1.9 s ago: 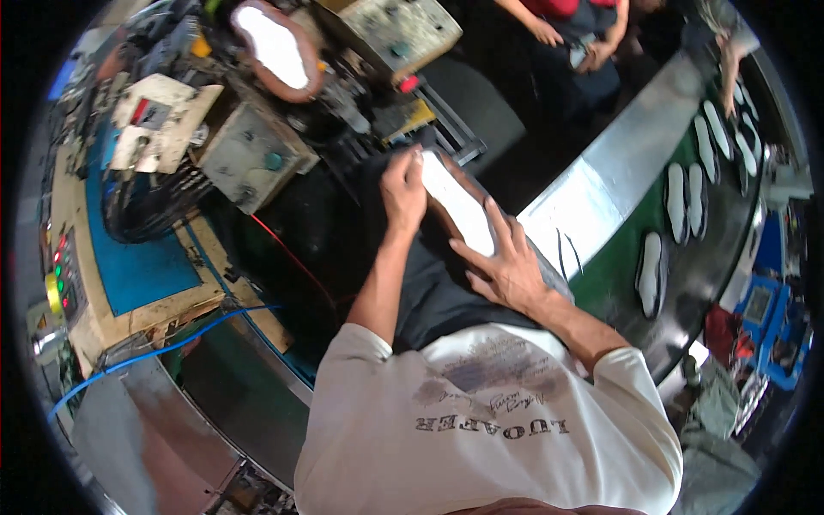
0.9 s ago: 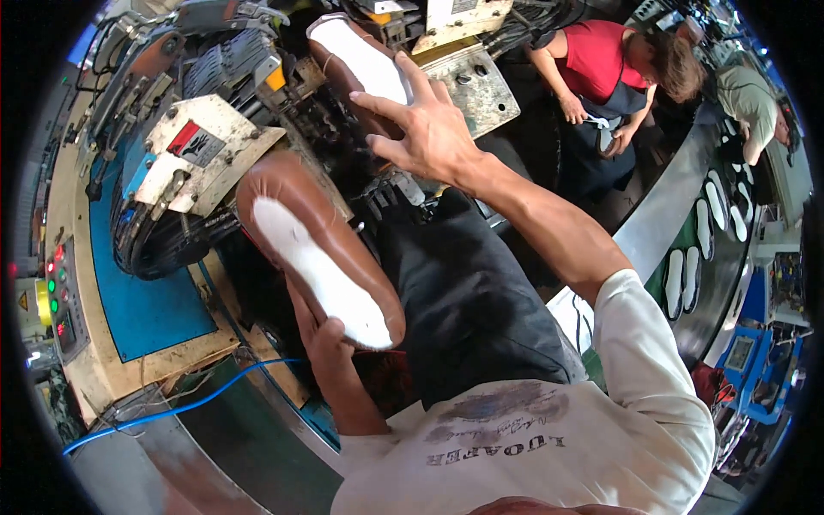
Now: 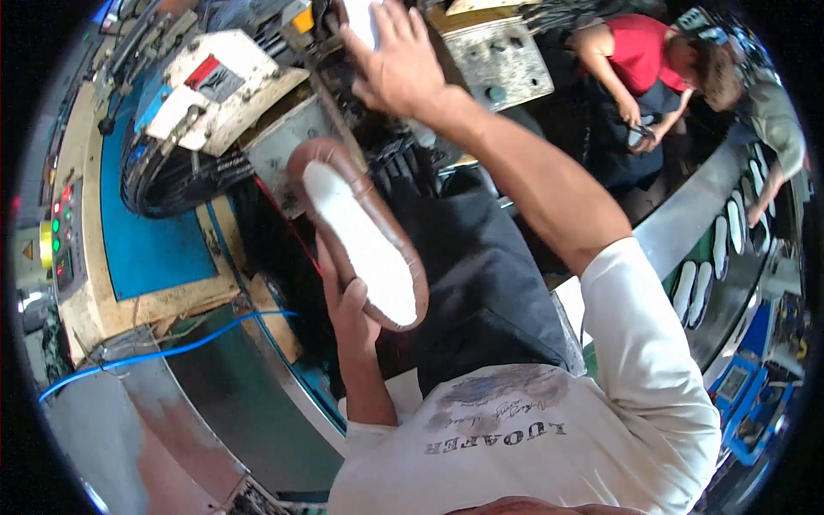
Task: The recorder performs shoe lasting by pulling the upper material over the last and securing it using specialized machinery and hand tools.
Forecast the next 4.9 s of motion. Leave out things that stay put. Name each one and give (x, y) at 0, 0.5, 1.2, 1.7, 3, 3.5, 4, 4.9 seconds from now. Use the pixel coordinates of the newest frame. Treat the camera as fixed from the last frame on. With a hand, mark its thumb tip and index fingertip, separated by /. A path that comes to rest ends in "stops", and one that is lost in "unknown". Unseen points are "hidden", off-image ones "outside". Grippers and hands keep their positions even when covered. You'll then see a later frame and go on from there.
brown leather shoe with white insole: (358, 236) (381, 181) (243, 361) stops
brown leather shoe with white insole: (363, 18) hidden hidden (380, 13) stops
brown leather shoe with white insole: hidden hidden hidden (559, 420) (525, 297) (528, 305) (527, 301) (520, 299)
left hand: (358, 286)/(323, 231) (405, 259)/(343, 198) (264, 358)/(241, 358) (349, 257)/(349, 243) (534, 253)/(528, 221) (528, 252)/(524, 228) (537, 252)/(529, 226) (520, 250)/(514, 225)
right hand: (359, 77)/(350, 26) (332, 34)/outside (544, 223)/(535, 206) (586, 416)/(580, 425) (523, 318)/(558, 268) (530, 291)/(551, 244) (546, 311)/(539, 277) (553, 320)/(550, 303)

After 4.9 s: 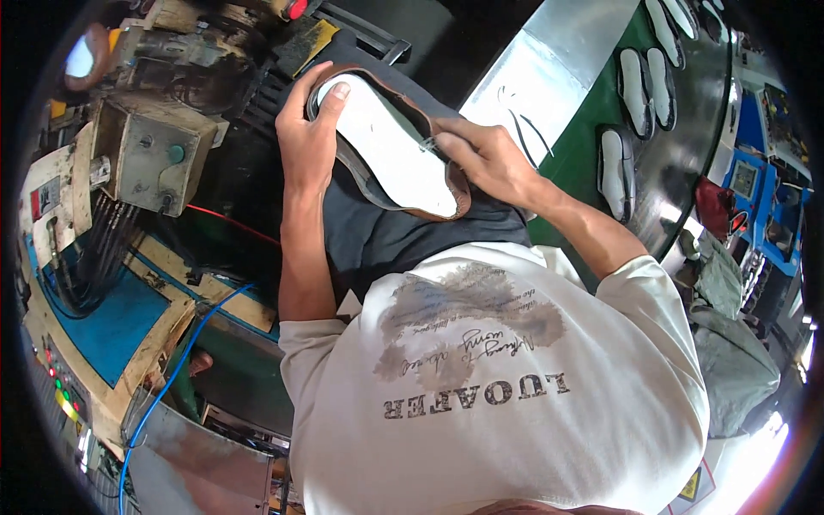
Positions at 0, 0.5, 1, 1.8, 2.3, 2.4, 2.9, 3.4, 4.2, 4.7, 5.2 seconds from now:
brown leather shoe with white insole: (389, 143) (323, 132) (360, 165) (372, 154) (341, 117) (343, 122) (350, 122) (346, 120) (349, 128) (342, 128) (340, 128)
metal lasting pliers: (521, 127) (521, 127) (521, 127) (521, 127) (519, 114) (521, 118) (386, 81) (348, 94) (326, 83) (374, 126) (370, 135)
left hand: (342, 91)/(330, 71) (305, 173)/(274, 110) (292, 130)/(295, 97) (312, 102)/(313, 83) (346, 158)/(332, 125) (353, 157)/(336, 128) (361, 142)/(319, 124) (358, 139)/(315, 126) (331, 118)/(320, 120) (383, 162)/(320, 152) (349, 153)/(326, 137)
right hand: (449, 147)/(444, 129) (399, 164)/(392, 78) (403, 170)/(393, 139) (411, 136)/(397, 140) (516, 123)/(533, 100) (521, 133)/(535, 112) (413, 93)/(435, 102) (369, 96)/(381, 82) (339, 93)/(362, 82) (406, 125)/(412, 111) (394, 134)/(407, 119)

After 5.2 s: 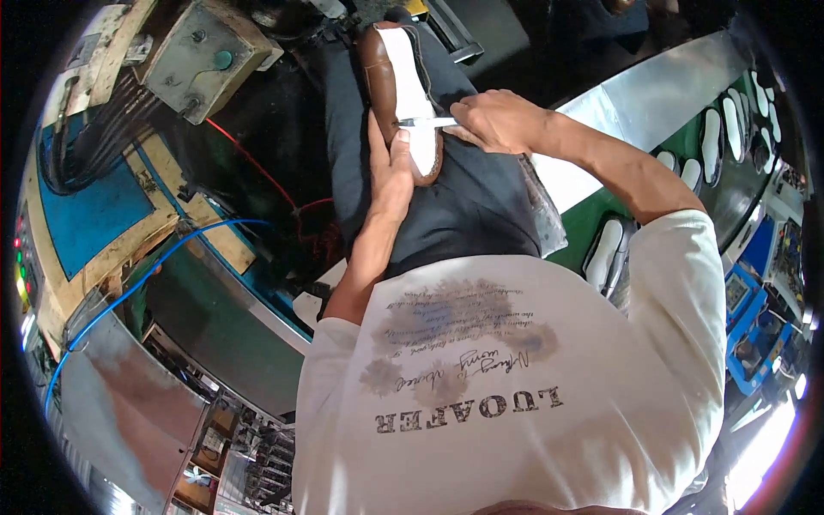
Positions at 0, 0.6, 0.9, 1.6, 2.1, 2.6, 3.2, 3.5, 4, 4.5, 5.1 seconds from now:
brown leather shoe with white insole: (402, 103) (398, 107) (399, 107) (399, 102) (369, 122) (439, 99) (431, 99) (430, 118) stops
metal lasting pliers: (433, 122) (416, 109) (406, 97) (405, 160) (479, 98) (458, 147) (481, 140) (456, 111) (485, 107) (479, 86) (503, 58)
left hand: (401, 131)/(383, 105) (405, 140)/(385, 109) (415, 147)/(381, 109) (425, 170)/(387, 112) (342, 69)/(333, 40) (439, 163)/(395, 108) (427, 118)/(399, 88) (425, 140)/(390, 100) (430, 101)/(411, 83) (436, 113)/(395, 81) (444, 101)/(410, 71)
right hand: (453, 131)/(469, 121) (428, 121)/(443, 109) (422, 110)/(440, 104) (429, 167)/(443, 150) (486, 119)/(499, 129) (478, 159)/(486, 142) (498, 156)/(508, 145) (479, 127)/(486, 108) (485, 127)/(501, 133) (476, 113)/(488, 117) (487, 94)/(499, 97)

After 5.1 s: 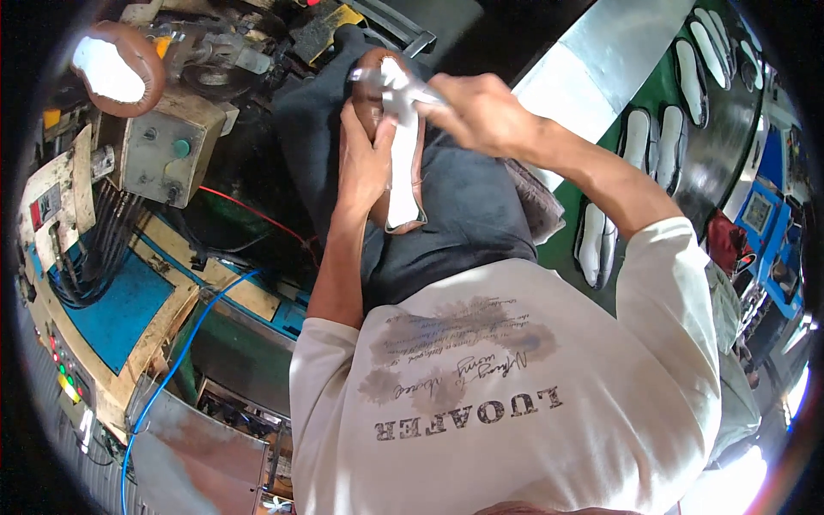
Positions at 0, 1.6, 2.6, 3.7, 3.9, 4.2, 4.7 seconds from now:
brown leather shoe with white insole: (116, 70) (116, 70) (116, 70) (161, 263) (166, 263) (152, 230) (129, 173)
brown leather shoe with white insole: (393, 139) (382, 152) (315, 195) hidden hidden hidden hidden
metal lasting pliers: (404, 88) (545, 160) stops
left hand: (392, 122)/(353, 100) (397, 158)/(426, 113) (265, 163)/(269, 150) (190, 317)/(177, 252) (203, 314)/(186, 250) (197, 278)/(183, 214) (208, 207)/(161, 175)
right hand: (426, 109)/(442, 103) (442, 172)/(451, 109) (395, 222)/(346, 230) (151, 86)/(109, 83) (146, 91)/(103, 94) (131, 73)/(88, 81) unknown

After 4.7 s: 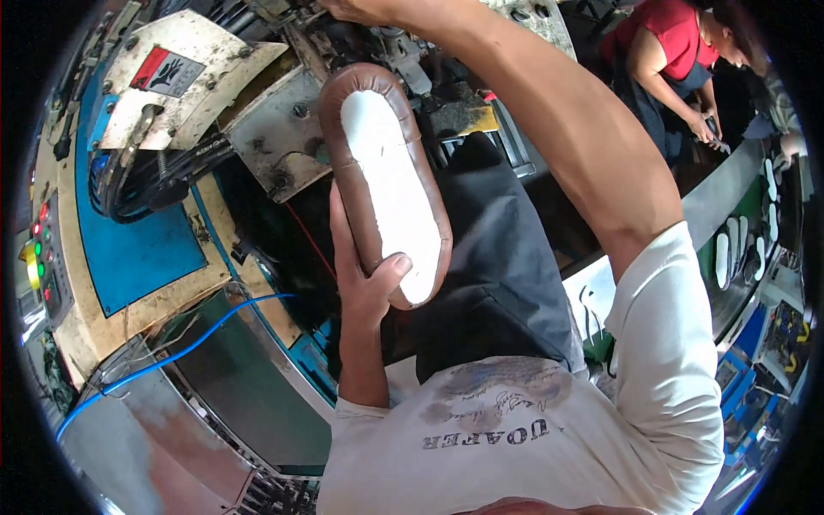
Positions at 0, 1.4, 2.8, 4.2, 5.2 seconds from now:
brown leather shoe with white insole: (385, 187) (203, 343) stops
black shoe with white insole: hidden (579, 409) (560, 315) (558, 338) (561, 331)
left hand: (403, 264)/(337, 182) (247, 282)/(242, 271) (522, 332)/(532, 290) (538, 271)/(536, 236) (533, 265)/(535, 233)
right hand: outside (638, 300)/(640, 286) (573, 310)/(567, 287) (532, 304)/(561, 249) (556, 289)/(554, 233)

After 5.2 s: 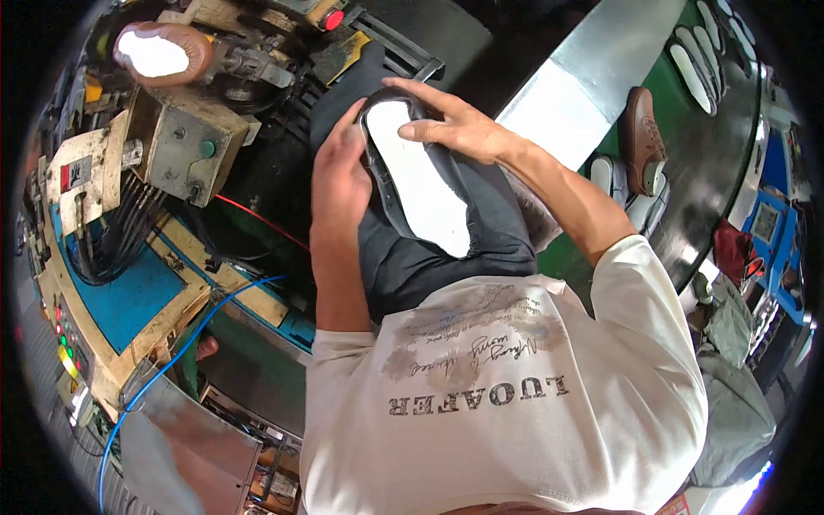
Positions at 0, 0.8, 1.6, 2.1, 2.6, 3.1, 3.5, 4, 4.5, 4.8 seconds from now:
brown leather shoe with white insole: (162, 54) (162, 54) (162, 54) (157, 52) (209, 239) (255, 225) (270, 164) (258, 144) (262, 151) (319, 160)
black shoe with white insole: (416, 174) (419, 173) (393, 149) (197, 13) (126, 56) (117, 60) (96, 47) hidden hidden hidden
left hand: (360, 126)/(365, 98) (417, 200)/(381, 158) (334, 113)/(334, 106) (151, 57)/(169, 44) (193, 275)/(220, 207) (232, 259)/(269, 202) (245, 182)/(285, 148) (237, 160)/(274, 131) (255, 162)/(267, 127) (309, 203)/(320, 147)
right hand: (400, 133)/(384, 85) (462, 193)/(444, 148) (465, 213)/(420, 192) (318, 94)/(252, 61) (202, 91)/(158, 81) (191, 87)/(149, 79) (141, 65)/(113, 60) (120, 71)/(104, 64) (235, 69)/(248, 50) (303, 71)/(308, 59)

